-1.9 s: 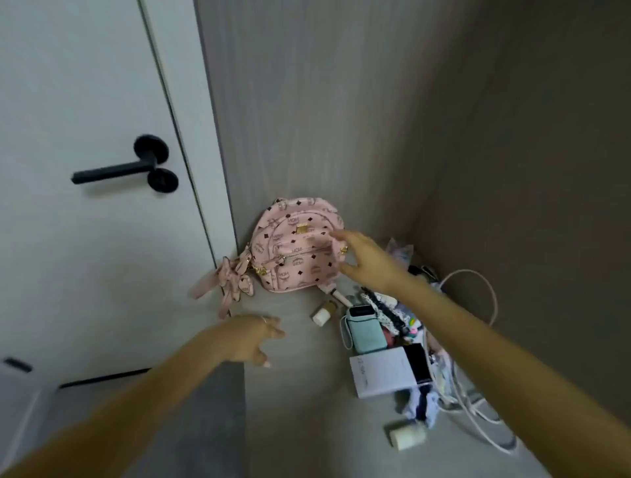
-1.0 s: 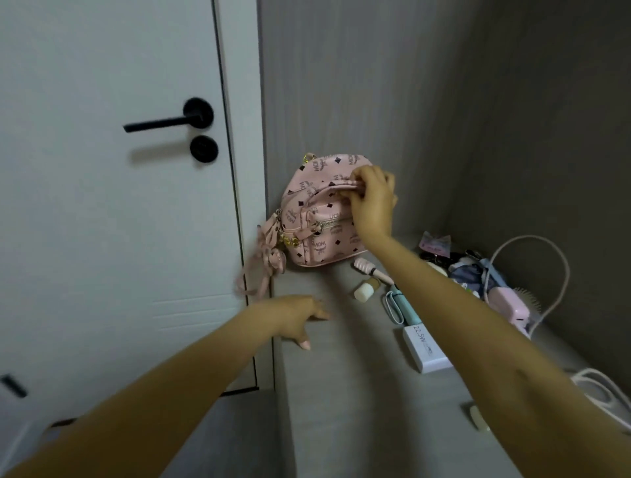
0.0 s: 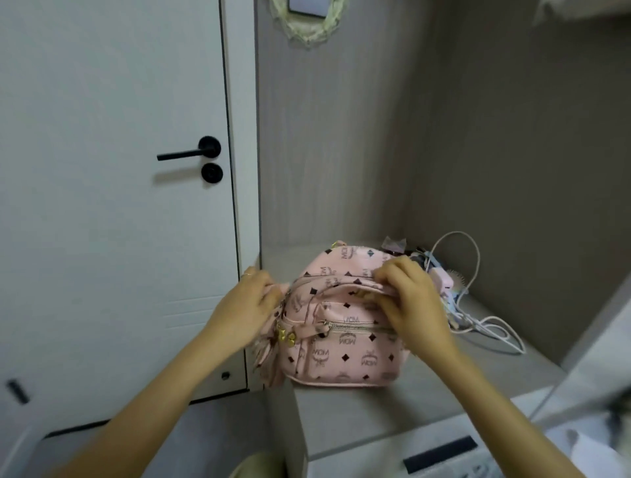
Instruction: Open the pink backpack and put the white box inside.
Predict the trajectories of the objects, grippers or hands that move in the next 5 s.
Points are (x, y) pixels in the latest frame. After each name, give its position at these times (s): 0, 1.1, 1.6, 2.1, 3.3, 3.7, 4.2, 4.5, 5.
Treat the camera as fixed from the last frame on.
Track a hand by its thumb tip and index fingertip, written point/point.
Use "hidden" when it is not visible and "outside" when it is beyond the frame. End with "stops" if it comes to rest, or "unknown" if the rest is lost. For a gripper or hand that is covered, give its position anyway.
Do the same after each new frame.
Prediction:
pink patterned backpack: (344, 317) (339, 327) (351, 324) (350, 334) (348, 368) (332, 326) (326, 310) (328, 308) (328, 316)
left hand: (287, 280)/(278, 299) (343, 274)/(353, 285) (348, 342)/(342, 271) (358, 396)/(360, 318) (332, 401)/(338, 310) (312, 343)/(314, 267) (314, 331)/(302, 256) (317, 338)/(303, 260) (321, 349)/(306, 269)
right hand: (368, 295)/(374, 286) (352, 278)/(362, 294) (418, 306)/(420, 314) (381, 348)/(371, 357) (383, 379)/(409, 315) (369, 355)/(376, 289) (369, 312)/(375, 293) (408, 322)/(394, 292) (406, 314)/(400, 294)

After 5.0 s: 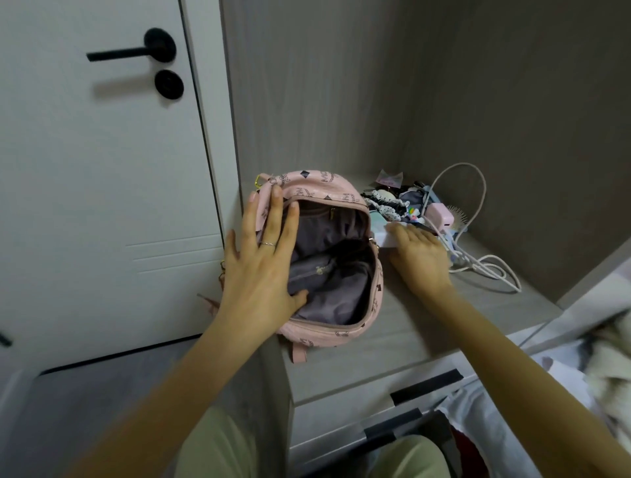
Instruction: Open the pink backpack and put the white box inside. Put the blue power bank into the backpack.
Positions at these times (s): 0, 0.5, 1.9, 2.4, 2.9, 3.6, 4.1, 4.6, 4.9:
pink patterned backpack: (315, 258) (317, 258) (310, 258) (311, 260) (313, 263) (311, 251) (310, 250) stops
white box: (388, 236) (410, 211) (302, 286) (304, 287) (311, 285) (313, 277) stops
light blue power bank: (377, 221) (377, 221) (377, 221) (377, 221) (377, 221) (377, 221) (377, 221) (382, 220) (423, 218)
left hand: (308, 294)/(288, 203) (305, 292)/(283, 202) (258, 264)/(284, 192) (258, 258)/(287, 184) (256, 263)/(286, 187) (257, 254)/(280, 181) (260, 254)/(273, 183) stops
right hand: (402, 254)/(397, 232) (415, 231)/(423, 190) (334, 298)/(317, 260) (328, 314)/(311, 270) (347, 313)/(339, 259) (393, 244)/(376, 248) (369, 227)/(386, 214) (386, 211)/(393, 226) (441, 195)/(430, 221)

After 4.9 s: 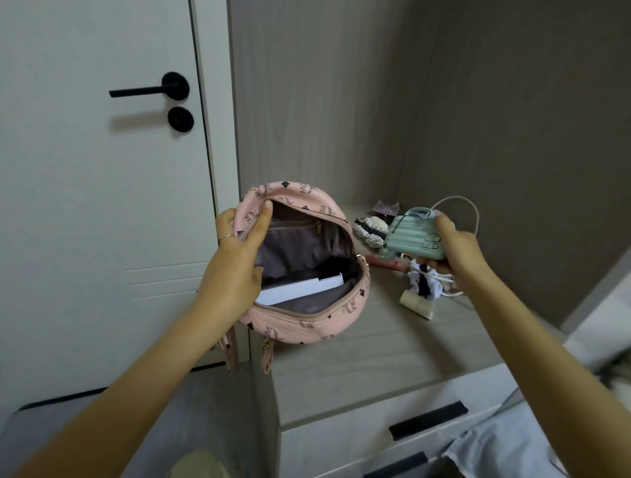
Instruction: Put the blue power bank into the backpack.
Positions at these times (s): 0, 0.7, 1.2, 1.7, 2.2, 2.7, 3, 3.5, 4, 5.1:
pink patterned backpack: (299, 262) (300, 264) (301, 265) (305, 260) (297, 249) (297, 249) (297, 249) (297, 249) (300, 252) (293, 273)
light blue power bank: (415, 236) (424, 215) (439, 238) (413, 218) (424, 215) (416, 220) (415, 227) (447, 220) (410, 228) (290, 278)
black cord necklace with pendant: hidden (390, 249) (397, 281) (374, 243) (381, 264) (378, 262) (370, 274) (369, 278) (379, 307) (379, 307)
left hand: (253, 270)/(265, 201) (253, 273)/(266, 204) (252, 273)/(268, 204) (291, 250)/(288, 209) (381, 212)/(381, 200) (385, 215)/(377, 224) (381, 222)/(369, 230) (383, 238)/(376, 240) (286, 232)/(304, 223) (248, 288)/(272, 216)
right hand: (432, 215)/(423, 241) (434, 185)/(439, 215) (412, 224)/(446, 214) (422, 233)/(438, 214) (427, 230)/(446, 233) (415, 233)/(433, 234) (411, 241)/(435, 239) (446, 225)/(470, 223) (429, 238)/(430, 224) (334, 282)/(308, 257)

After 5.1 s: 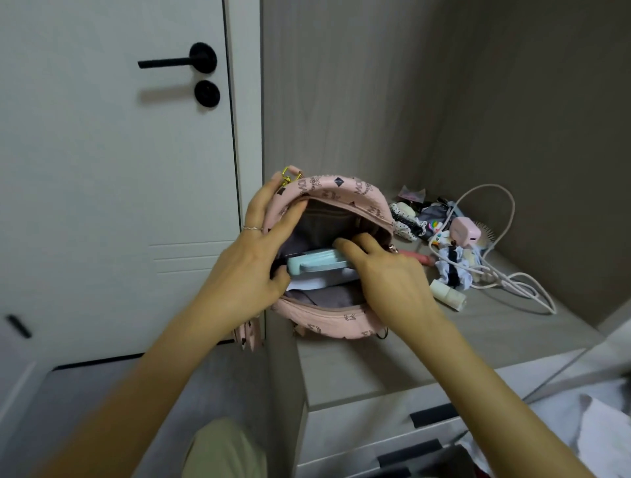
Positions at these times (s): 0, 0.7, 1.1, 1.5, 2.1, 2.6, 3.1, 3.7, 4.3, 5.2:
pink patterned backpack: (327, 256) (328, 258) (327, 256) (325, 253) (327, 249) (324, 246) (323, 241) (328, 247) (332, 243) (331, 239)
white box: (321, 280) (321, 280) (321, 280) (304, 283) (311, 281) (289, 285) (287, 282) (322, 277) stops
light blue power bank: (319, 261) (302, 263) (301, 263) (305, 256) stops
left hand: (279, 269)/(308, 197) (270, 262)/(299, 186) (269, 260)/(295, 185) (271, 262)/(294, 184) (286, 256)/(302, 181) (275, 251)/(295, 181) (275, 251)/(295, 180) (306, 286)/(299, 185) (288, 285)/(303, 189) (291, 278)/(300, 184)
right hand: (365, 268)/(339, 241) (312, 290)/(288, 257) (316, 281)/(308, 251) (325, 280)/(333, 258) (338, 270)/(341, 253) (296, 273)/(300, 253) (298, 267)/(309, 282) (313, 292)/(314, 289) (351, 326)/(365, 315) (363, 329)/(380, 279)

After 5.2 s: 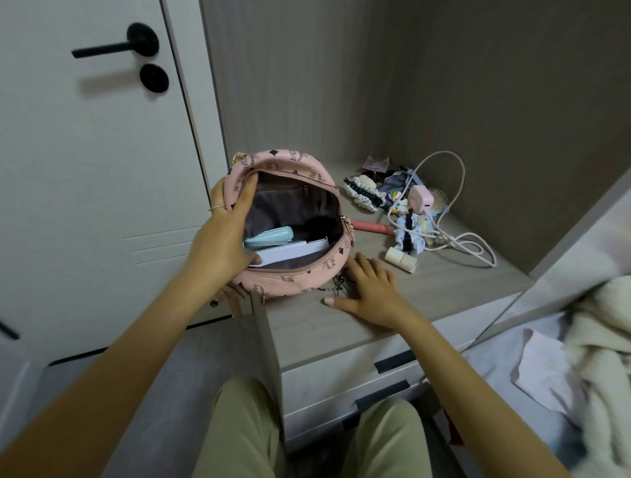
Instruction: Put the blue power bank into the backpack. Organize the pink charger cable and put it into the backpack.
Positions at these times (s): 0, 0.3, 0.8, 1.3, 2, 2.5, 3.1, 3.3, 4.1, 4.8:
pink patterned backpack: (288, 223) (288, 226) (287, 228) (289, 229) (290, 225) (289, 230) (291, 235) (292, 233) (294, 214) (334, 217)
black cord necklace with pendant: (340, 286) (353, 274) (375, 285) (371, 160) (279, 230) hidden hidden hidden hidden hidden
left hand: (258, 261)/(254, 174) (259, 260)/(252, 177) (258, 262)/(252, 178) (259, 260)/(251, 175) (258, 260)/(253, 172) (259, 260)/(255, 174) (257, 261)/(255, 177) (257, 259)/(254, 175) (270, 244)/(259, 151) (313, 216)/(314, 175)
right hand: (326, 299)/(341, 252) (350, 277)/(350, 269) (387, 267)/(384, 268) (385, 178)/(390, 169) (319, 233)/(289, 217) (300, 249)/(308, 255) (316, 251)/(304, 229) (305, 249)/(299, 238) (355, 253)/(343, 247) (417, 202)/(433, 201)

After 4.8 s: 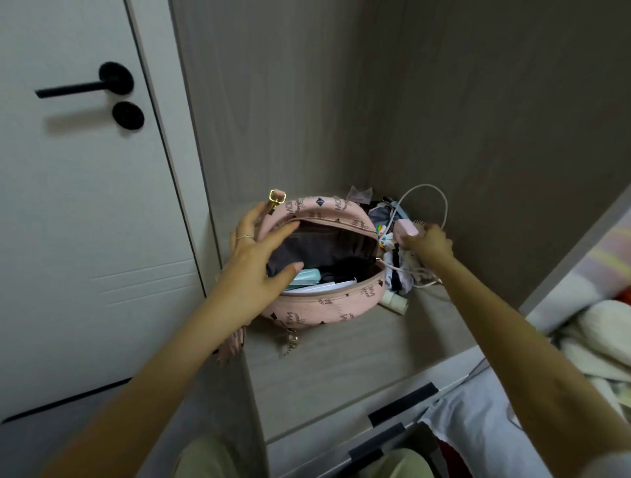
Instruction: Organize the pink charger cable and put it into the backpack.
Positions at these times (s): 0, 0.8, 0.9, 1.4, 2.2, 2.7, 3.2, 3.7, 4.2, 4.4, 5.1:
pink charger with cable: (406, 232) (474, 195) (496, 212) (440, 341) (463, 442) (521, 437) (486, 447) (447, 457) (467, 464) (465, 466) (478, 396)
left hand: (297, 264)/(298, 222) (336, 267)/(326, 238) (356, 279)/(344, 249) (395, 364)/(413, 368) (435, 435)/(429, 384) (392, 399)/(397, 388) (402, 404)/(409, 413) (416, 423)/(421, 429) (351, 383)/(368, 384) (377, 382)/(381, 391) (413, 306)/(414, 316)
right hand: (403, 237)/(418, 234) (467, 213)/(467, 187) (490, 221)/(474, 209) (437, 342)/(439, 343) (476, 442)/(436, 421) (521, 431)/(511, 407) (482, 436)/(465, 408) (458, 443)/(425, 412) (471, 441)/(446, 427) (474, 450)/(446, 424) (489, 392)/(466, 379)

